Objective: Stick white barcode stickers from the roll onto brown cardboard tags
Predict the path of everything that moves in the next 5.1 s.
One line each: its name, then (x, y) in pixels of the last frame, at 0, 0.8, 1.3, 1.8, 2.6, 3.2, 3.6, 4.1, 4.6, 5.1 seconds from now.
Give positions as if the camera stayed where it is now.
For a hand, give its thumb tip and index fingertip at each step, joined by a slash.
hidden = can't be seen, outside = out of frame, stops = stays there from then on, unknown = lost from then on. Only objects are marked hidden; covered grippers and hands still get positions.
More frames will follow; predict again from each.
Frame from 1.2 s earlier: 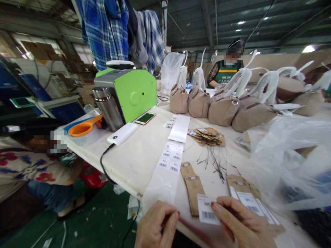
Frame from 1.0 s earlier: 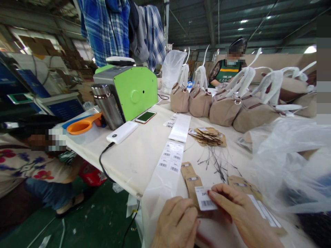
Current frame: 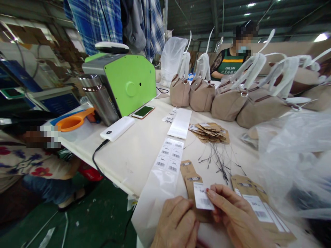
white barcode sticker: (204, 196) (201, 201) (200, 201) (199, 200) (199, 201) (199, 200) (198, 200) (197, 200) (194, 198) (199, 203)
left hand: (193, 217)/(197, 217) (192, 215)/(196, 219) (191, 216)/(195, 220) (192, 216)/(195, 220) (192, 218)/(196, 220) (189, 218)/(195, 216) (190, 218)/(195, 216) (191, 221)/(197, 218) (189, 220)/(196, 217) (185, 222)/(195, 218)
right hand: (206, 191)/(208, 195) (203, 194)/(206, 204) (201, 193)/(205, 205) (201, 191)/(203, 204) (201, 193)/(203, 203) (203, 191)/(203, 202) (202, 193)/(204, 202) (202, 194)/(205, 199) (203, 214)/(195, 197) (208, 225)/(193, 206)

